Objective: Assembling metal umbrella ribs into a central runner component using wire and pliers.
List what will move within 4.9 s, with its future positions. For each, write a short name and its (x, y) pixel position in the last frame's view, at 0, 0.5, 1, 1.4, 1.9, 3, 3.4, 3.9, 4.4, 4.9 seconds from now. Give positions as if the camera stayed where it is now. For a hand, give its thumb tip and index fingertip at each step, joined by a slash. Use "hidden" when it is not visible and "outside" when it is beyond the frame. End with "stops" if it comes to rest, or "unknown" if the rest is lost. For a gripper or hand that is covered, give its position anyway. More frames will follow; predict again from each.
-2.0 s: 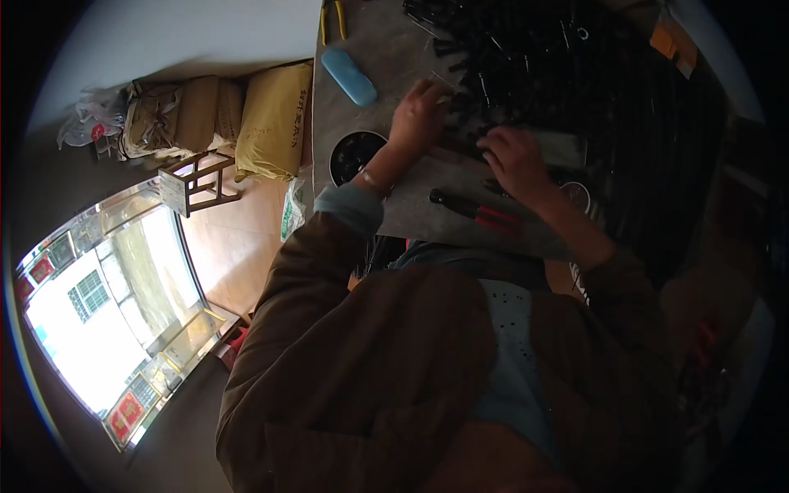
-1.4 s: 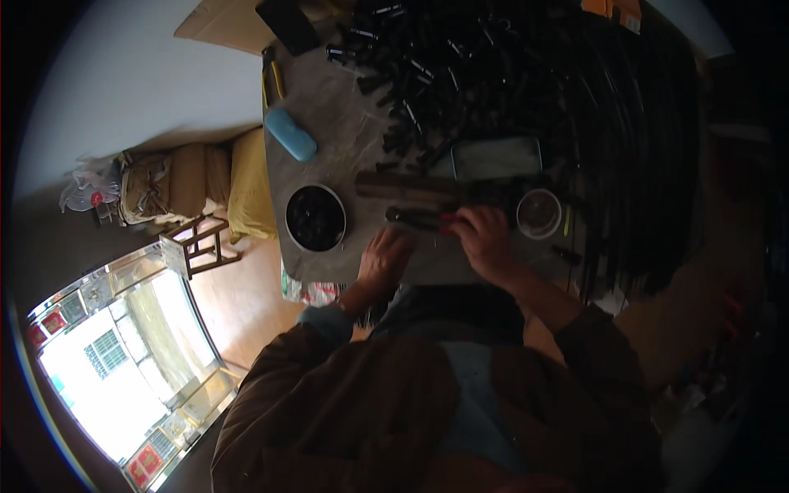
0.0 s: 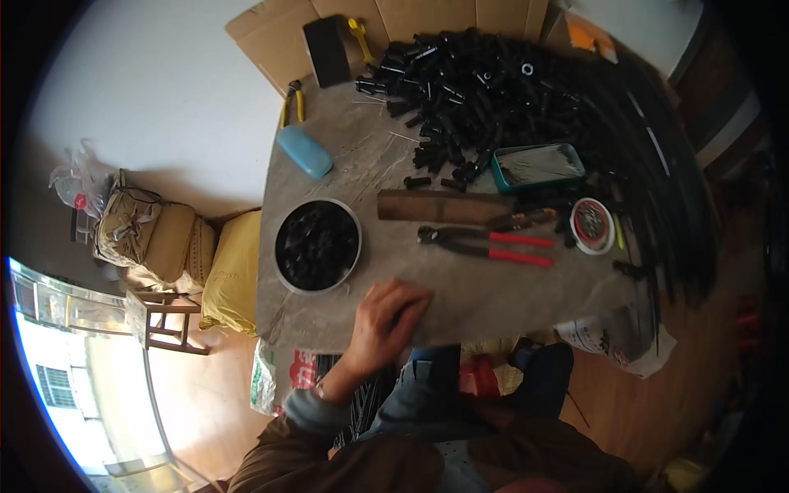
bundle of black umbrella ribs: hidden hidden hidden hidden hidden (651, 156) (695, 140) (587, 226) (607, 210) (485, 215)
left hand: (420, 307)/(424, 297) (421, 321)/(427, 304) (351, 302)/(344, 292) (325, 255)/(322, 245) (390, 311)/(391, 296) (467, 275)/(464, 252) (472, 300)/(477, 287) (664, 234)/(652, 233) unknown
right hand: (473, 377)/(472, 374) (460, 366)/(460, 365) (483, 357)/(484, 354) (466, 378)/(462, 377) (636, 149)/(644, 144) (644, 145)/(652, 149) (708, 150)/(715, 150) (604, 275)/(608, 228) (514, 159)/(477, 199) (456, 312)/(445, 310)

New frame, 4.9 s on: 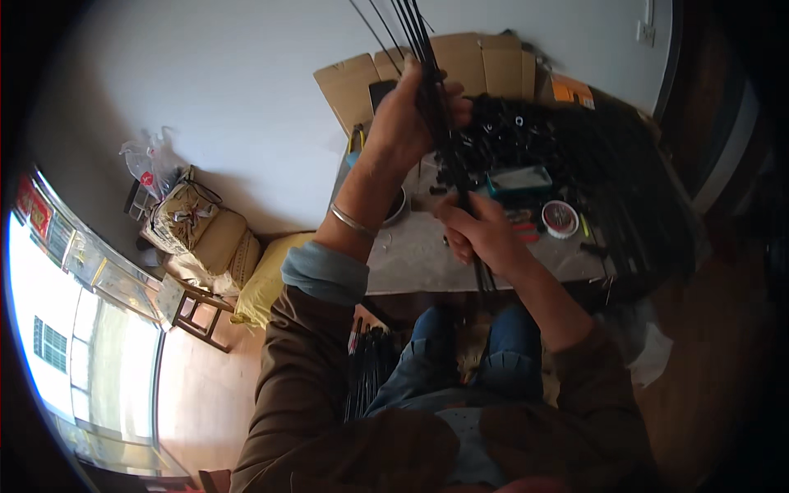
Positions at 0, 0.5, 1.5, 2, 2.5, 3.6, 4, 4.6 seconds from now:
bundle of black umbrella ribs: (451, 158) (481, 171) (476, 164) (494, 177) (437, 179) (393, 225) (459, 260) (463, 244)
left hand: (420, 68)/(448, 84) (463, 104)/(482, 111) (476, 128)/(479, 115) (497, 127)/(510, 129) (436, 120)/(455, 113) (405, 239)/(421, 242) (466, 276)/(477, 274) (475, 293)/(459, 228)
right hand: (443, 208)/(440, 217) (504, 213)/(483, 220) (579, 158)/(566, 162) (523, 200)/(515, 203) (487, 252)/(483, 228) (411, 236)/(400, 215) (479, 185)/(465, 161) (446, 231)/(432, 230)

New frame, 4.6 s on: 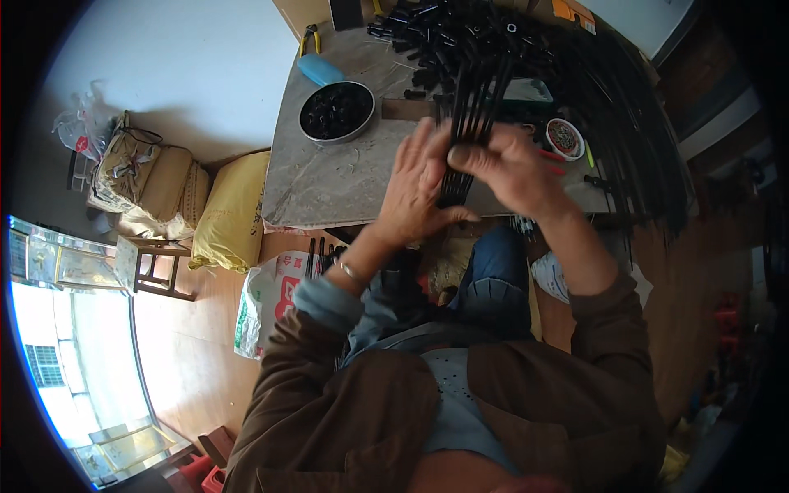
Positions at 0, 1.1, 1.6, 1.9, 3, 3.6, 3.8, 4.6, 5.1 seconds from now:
bundle of black umbrella ribs: (461, 166) (449, 164) (458, 172) (461, 169) (457, 176) (457, 177) (459, 178) (464, 183) (457, 188)
left hand: (466, 222)/(449, 144) (471, 128)/(480, 118) (462, 134)/(471, 126) (473, 127)/(481, 120) (478, 129)/(489, 120) (480, 131)/(489, 121) (482, 132)/(491, 125) (492, 141)/(506, 134) (487, 157)/(485, 127)
right hand: (449, 153)/(428, 149) (514, 85)/(516, 84) (510, 86)/(512, 86) (532, 59)/(528, 57) (514, 116)/(508, 104) (517, 119)/(512, 106) (516, 122)/(512, 108) (523, 111)/(520, 102) (488, 127)/(492, 109)

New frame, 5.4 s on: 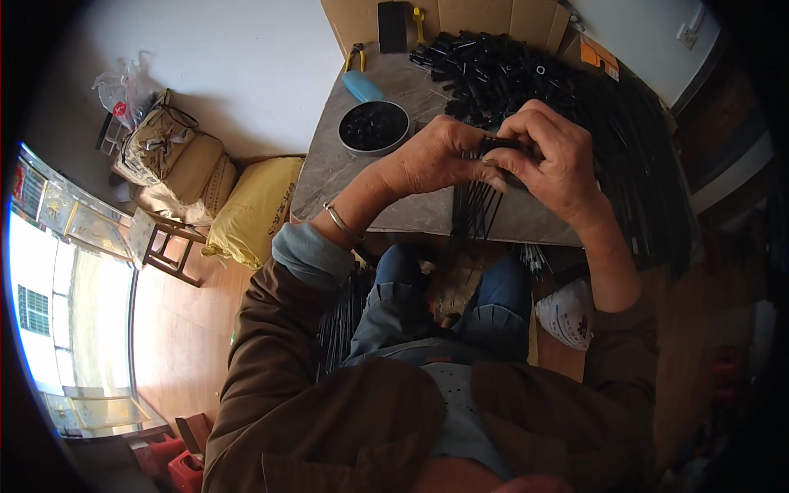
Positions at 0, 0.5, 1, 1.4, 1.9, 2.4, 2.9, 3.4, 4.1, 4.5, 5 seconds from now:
bundle of black umbrella ribs: (476, 205) (472, 205) (475, 208) (479, 212) (478, 210) (468, 208) (474, 209) (475, 222) (479, 224) (481, 225) (478, 216)
thin metal wire: hidden hidden hidden hidden hidden hidden (495, 115) hidden hidden hidden (507, 145)
left hand: (500, 187)/(493, 159) (499, 188)/(481, 164) (499, 196)/(475, 171) (506, 202)/(500, 177) (480, 241)/(482, 184) (477, 237)/(476, 175) (476, 251)/(473, 186) (476, 253)/(476, 186) unknown
right hand: (492, 155)/(507, 135) (487, 148)/(496, 131) (489, 148)/(491, 133) (483, 149)/(487, 128) (485, 131)/(498, 130) (562, 93)/(560, 95) (547, 122)/(550, 122) (489, 133)/(484, 131) stops

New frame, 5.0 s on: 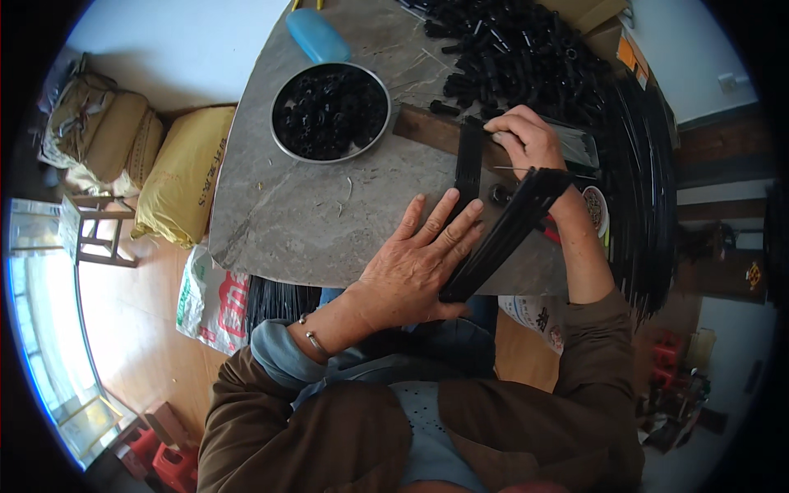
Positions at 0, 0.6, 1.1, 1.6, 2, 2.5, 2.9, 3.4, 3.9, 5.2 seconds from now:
bundle of black umbrella ribs: (475, 265) (451, 250) (437, 263) (437, 262) (433, 263) (436, 264) (437, 264) (447, 274) (458, 275) (473, 282)
thin metal wire: (533, 170) (452, 170) (423, 160) (416, 163) (419, 158) (422, 158) (424, 157) (445, 197) (480, 212) (522, 208)
thin metal wire: (486, 133) (468, 130) (465, 130) (464, 129) (463, 131) stops
left hand: (466, 311)/(477, 230) (456, 315)/(472, 226) (455, 308)/(472, 225) (456, 306)/(472, 224) (449, 307)/(473, 222) unknown
right hand: (500, 133)/(496, 128) (485, 122)/(483, 115) (496, 132)/(500, 139) (492, 129)/(495, 136) (493, 126)/(490, 125) (494, 128)/(495, 133) (518, 102)/(521, 96) (572, 132)/(577, 136) (503, 137)/(498, 137) (499, 133)/(495, 130)

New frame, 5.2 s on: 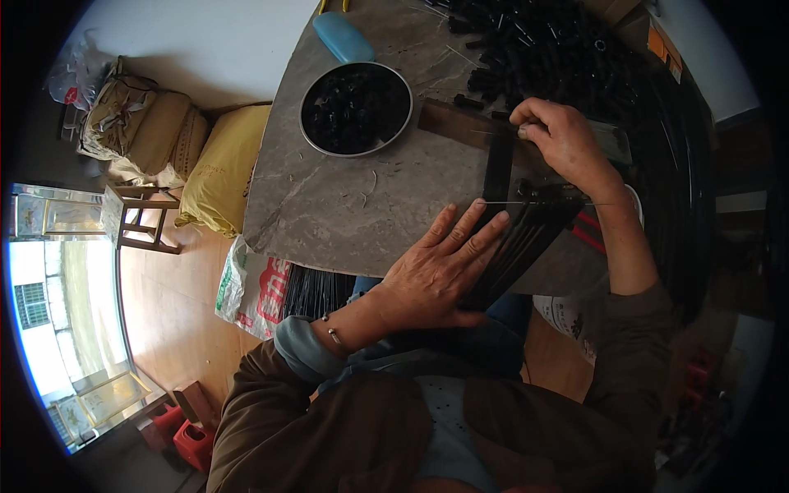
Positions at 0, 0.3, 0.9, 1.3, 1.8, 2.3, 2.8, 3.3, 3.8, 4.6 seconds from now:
bundle of black umbrella ribs: (496, 277) (494, 275) hidden hidden hidden (495, 270) (472, 246) (378, 350) (410, 357) (390, 395)
thin metal wire: (549, 203) (544, 192) hidden hidden hidden (557, 176) (513, 129) hidden hidden hidden
thin metal wire: (493, 133) (493, 133) (493, 133) (493, 133) (493, 133) (484, 198) (467, 284) (441, 376) (425, 403) hidden
thin metal wire: (513, 126) (506, 119) (495, 114) (511, 122) (504, 120) (500, 117) hidden hidden hidden hidden
right hand: (526, 127)/(522, 123) (516, 120)/(512, 112) (506, 114)/(500, 101) (525, 122)/(524, 119) (521, 119)/(520, 118) (512, 119)/(502, 101) (494, 187)/(474, 171) (446, 369)/(438, 322) (427, 383)/(423, 371) (448, 383)/(441, 356)

